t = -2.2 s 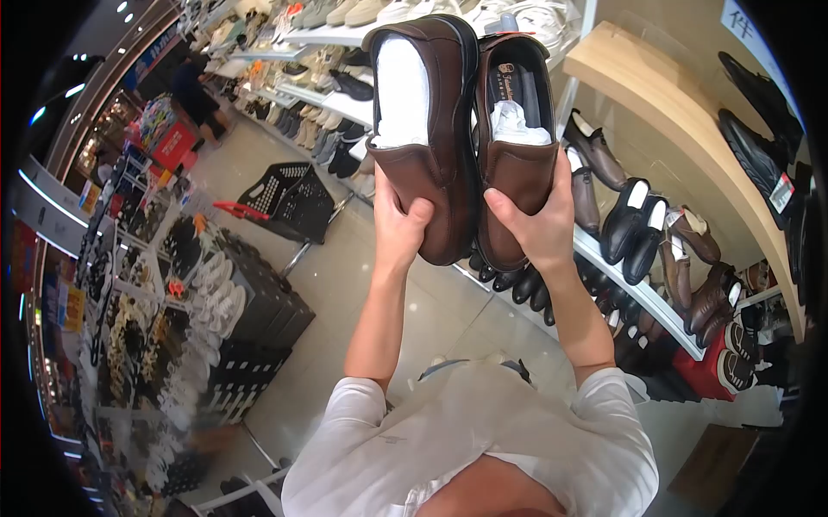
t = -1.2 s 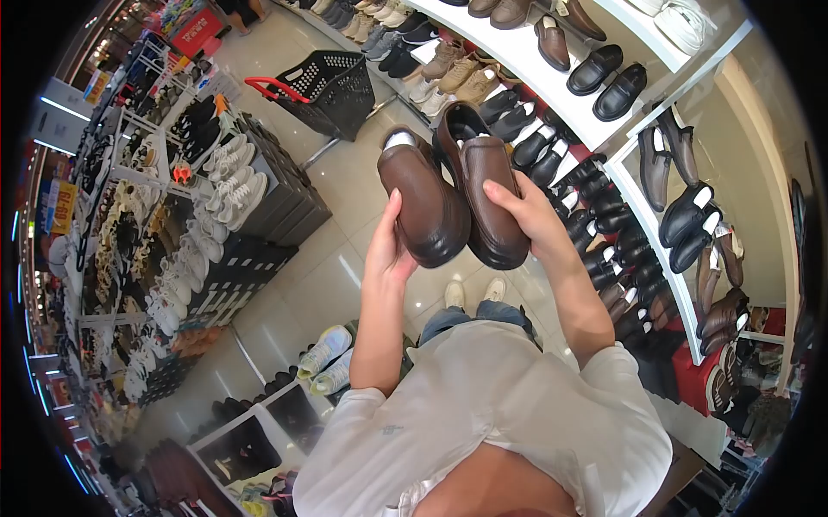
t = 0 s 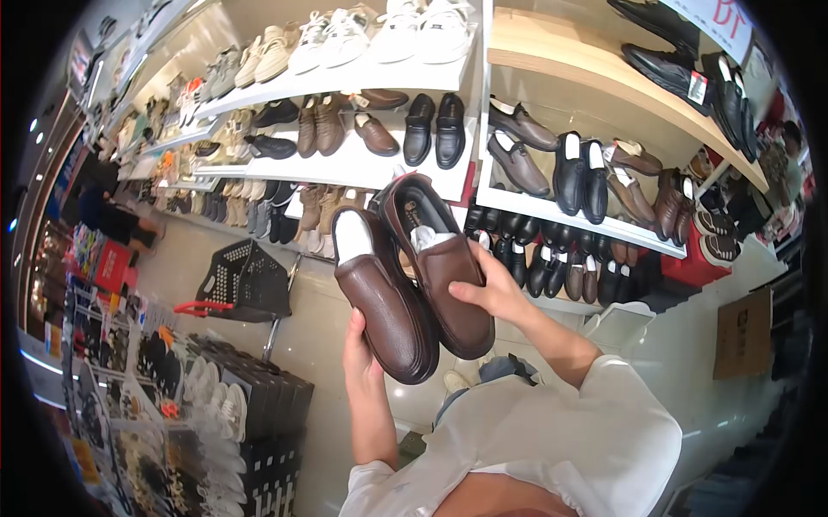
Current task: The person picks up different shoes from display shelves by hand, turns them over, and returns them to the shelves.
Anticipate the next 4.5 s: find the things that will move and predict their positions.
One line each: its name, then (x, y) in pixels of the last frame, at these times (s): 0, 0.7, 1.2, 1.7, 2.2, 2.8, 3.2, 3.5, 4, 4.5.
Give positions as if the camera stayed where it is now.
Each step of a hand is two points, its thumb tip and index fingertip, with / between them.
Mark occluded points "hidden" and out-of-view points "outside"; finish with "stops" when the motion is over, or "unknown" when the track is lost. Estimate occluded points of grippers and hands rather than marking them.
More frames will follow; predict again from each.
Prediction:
dark brown leather slip-on shoe: (382, 297) (512, 22) (538, 5) (532, 9) (526, 5) stops
dark brown leather slip-on shoe: (442, 265) (593, 37) (576, 14) (571, 11) (561, 7) stops
white sneaker with gray and green panels: (310, 45) (310, 45) (310, 45) (310, 45) (310, 45) (310, 45) (310, 45) (310, 39) (310, 44) (225, 110)
white sneaker with gray and green panels: (347, 39) (347, 39) (347, 39) (347, 39) (347, 39) (340, 38) (351, 41) (344, 38) (342, 35) (272, 69)
left hand: (351, 310)/(373, 287) outside outside (550, 12)/(521, 1) (376, 21)/(371, 23) (274, 85)/(260, 85) (277, 82)/(264, 82) (311, 52)/(291, 51) (308, 46)/(302, 57) (219, 122)/(245, 110)
right hand: (451, 287)/(453, 241) (605, 22)/(595, 26) (575, 1)/(576, 13) (566, 13)/(588, 7) (479, 20)/outside (322, 40)/(346, 47) (334, 41)/(357, 43) (325, 41)/(360, 41) (332, 27)/(347, 33) (276, 84)/(286, 75)

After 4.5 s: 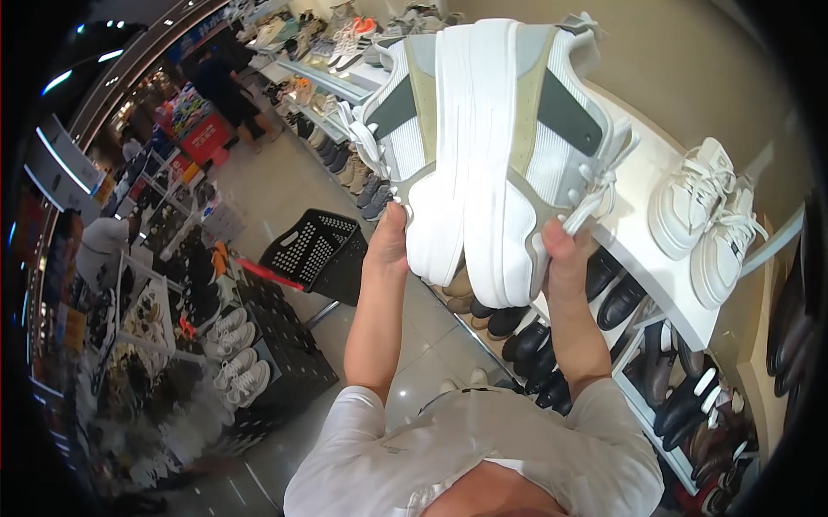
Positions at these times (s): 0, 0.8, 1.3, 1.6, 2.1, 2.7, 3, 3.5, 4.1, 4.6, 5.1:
white sneaker with gray and green panels: (408, 149) (293, 260) (250, 279) (253, 272) (263, 230) (281, 168) (273, 148) (388, 131) (550, 108) (584, 113) (580, 103)
white sneaker with gray and green panels: (537, 155) (372, 220) (279, 249) (280, 245) (292, 204) (306, 142) (302, 114) (399, 124) (605, 164) (626, 154) (620, 146)
left hand: (394, 209)/(444, 174) (348, 328)/(254, 299) (226, 301)/(240, 278) (230, 279)/(244, 265) (237, 236)/(254, 222) (254, 183)/(276, 163) (266, 160)/(296, 140) (329, 137)/(372, 133) (505, 62)/(537, 76) (558, 77)/(580, 92) (566, 148)/(555, 92)
right hand: (541, 218)/(548, 177) (383, 305)/(399, 218) (284, 252)/(290, 222) (283, 229)/(284, 241) (298, 197)/(307, 189) (315, 152)/(325, 122) (305, 157)/(316, 109) (346, 163)/(413, 121) (597, 150)/(614, 146) (629, 144)/(631, 145) (591, 140)/(641, 138)

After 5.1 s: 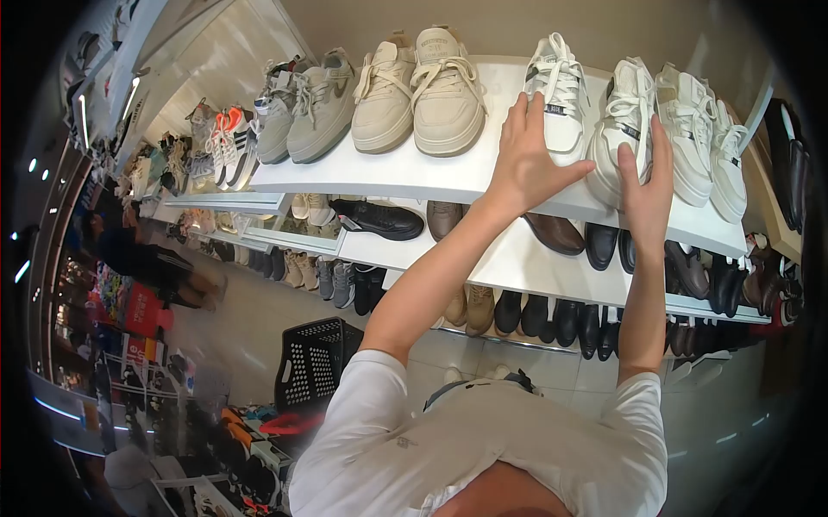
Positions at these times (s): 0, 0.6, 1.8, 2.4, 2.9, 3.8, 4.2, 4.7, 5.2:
black lace-up sneaker with price tag: (379, 220) (379, 220) (379, 220) (379, 220) (364, 216) (308, 272) (289, 302) (288, 306) (285, 299)
black lace-up sneaker: (373, 176) (373, 176) (373, 176) (373, 176) hidden hidden hidden (362, 181) (330, 246)
left hand: (584, 163)/(535, 99) (573, 158)/(527, 100) (390, 366)/(391, 364) (331, 364)/(337, 363) (318, 329)/(325, 330) (288, 262)/(306, 260) (271, 293)/(289, 288) (268, 304)/(282, 297) (268, 297)/(290, 289)
right hand: (617, 148)/(652, 118) (590, 163)/(626, 117) (553, 262)/(579, 242) (405, 318)/(421, 294) (380, 234)/(386, 199) (325, 255)/(349, 251) (378, 171)/(382, 158) (384, 168)/(383, 157) (358, 266)/(357, 257)

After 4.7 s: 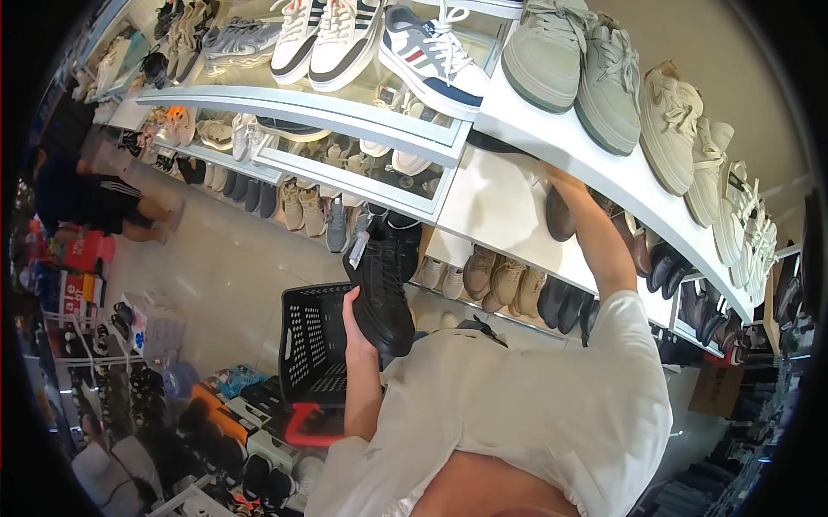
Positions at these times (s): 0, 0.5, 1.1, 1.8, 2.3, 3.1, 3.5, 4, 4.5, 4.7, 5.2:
black lace-up sneaker with price tag: (380, 291) (391, 284) (394, 267) (412, 261) (402, 282) (399, 291) (429, 258) (485, 207) (490, 185) stops
black lace-up sneaker: (498, 143) (489, 227) (518, 274) (505, 273) (521, 189) (508, 148) hidden hidden hidden hidden hidden
left hand: (355, 289)/(382, 280) (372, 284)/(410, 274) (387, 272)/(432, 261) (394, 266)/(418, 251) (377, 288)/(402, 275) (369, 294)/(395, 280) (411, 262)/(427, 258) (459, 250)/(443, 240) (410, 264)/(403, 262) (415, 265)/(410, 263) (412, 272)/(411, 274)
right hand: (538, 144)/(541, 132) (535, 265)/(541, 256) (538, 275)/(526, 272) (528, 281)/(514, 281) (552, 202)/(561, 199) (548, 136)/(554, 127) (472, 250)/(467, 244) (494, 257)/(515, 220) (514, 213)/(521, 178) (514, 215)/(537, 188) (517, 221)/(539, 194)

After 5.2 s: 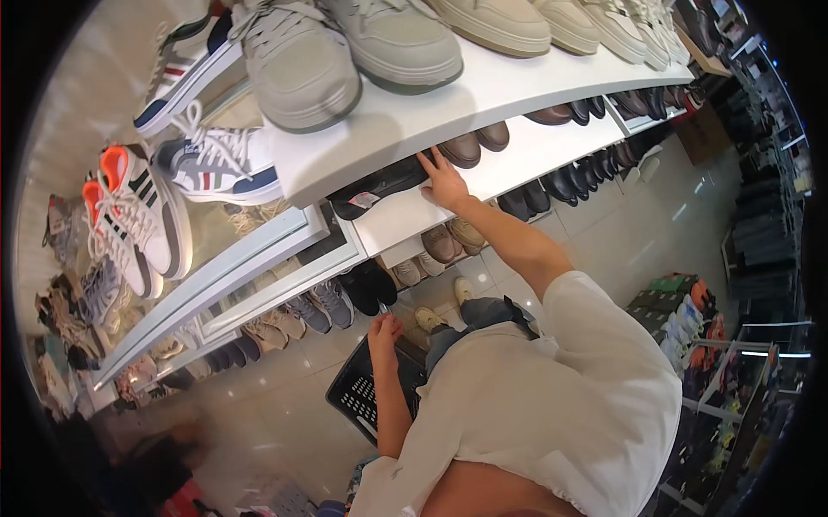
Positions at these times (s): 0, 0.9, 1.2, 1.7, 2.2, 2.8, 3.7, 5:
taupe brown lace-up shoe: (461, 150) (461, 150) (461, 150) (463, 139) (478, 155) (498, 177) (551, 202) (573, 250)
taupe brown lace-up shoe: (493, 136) (493, 136) (493, 136) (493, 136) (513, 145) (538, 157) (583, 170) (600, 208)
left hand: (388, 315)/(390, 313) (542, 258)/(528, 258) (539, 242)/(510, 244) (499, 133)/(454, 127) (456, 127)/(440, 121) (517, 152)/(479, 150) (571, 210)/(570, 195) (603, 263)/(583, 213)
right hand: (425, 191)/(421, 152) (577, 256)/(576, 250) (578, 235)/(576, 231) (543, 153)/(544, 143) (491, 124)/(490, 111) (544, 159)/(539, 137) (610, 174)/(591, 169) (627, 215)/(595, 181)

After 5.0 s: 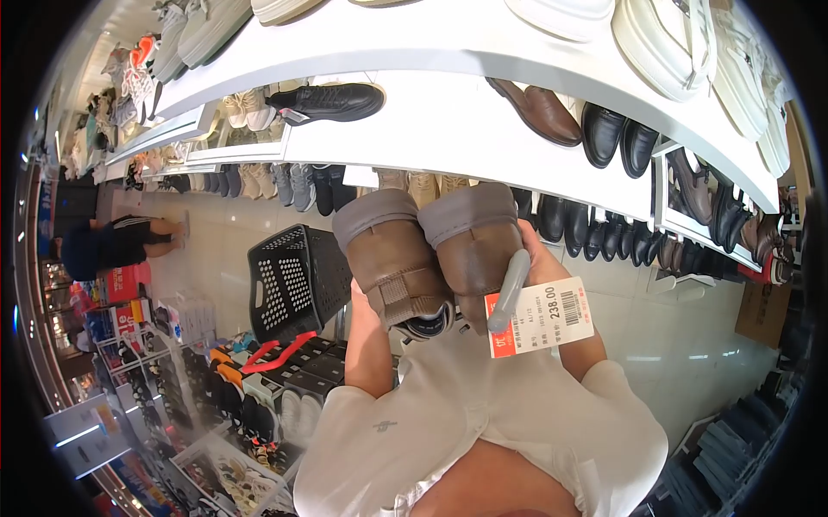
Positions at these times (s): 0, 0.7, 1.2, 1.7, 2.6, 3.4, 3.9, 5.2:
taupe brown lace-up shoe: (392, 265) (423, 235) (417, 212) (339, 199) (343, 198) (361, 193) (350, 207) (347, 194)
taupe brown lace-up shoe: (476, 252) (484, 214) (460, 190) (442, 74) (408, 61) (451, 127) (451, 127) (447, 119)
glossy reddish-brown loafer: (537, 112) (537, 112) (537, 112) (537, 112) (537, 112) (542, 102) (556, 109) (556, 109)
left hand: (379, 298)/(399, 231) (398, 281)/(422, 232) (392, 246)/(414, 210) (324, 228)/(340, 196) (324, 225)/(342, 197) (342, 221)/(360, 194) (332, 237)/(344, 205) (329, 221)/(347, 194)
right hand: (499, 288)/(495, 219) (505, 269)/(509, 217) (485, 227)/(488, 193) (458, 62)/(458, 61) (434, 64)/(427, 74) (514, 137)/(542, 130) (428, 55)/(419, 29) (444, 115)/(450, 80)

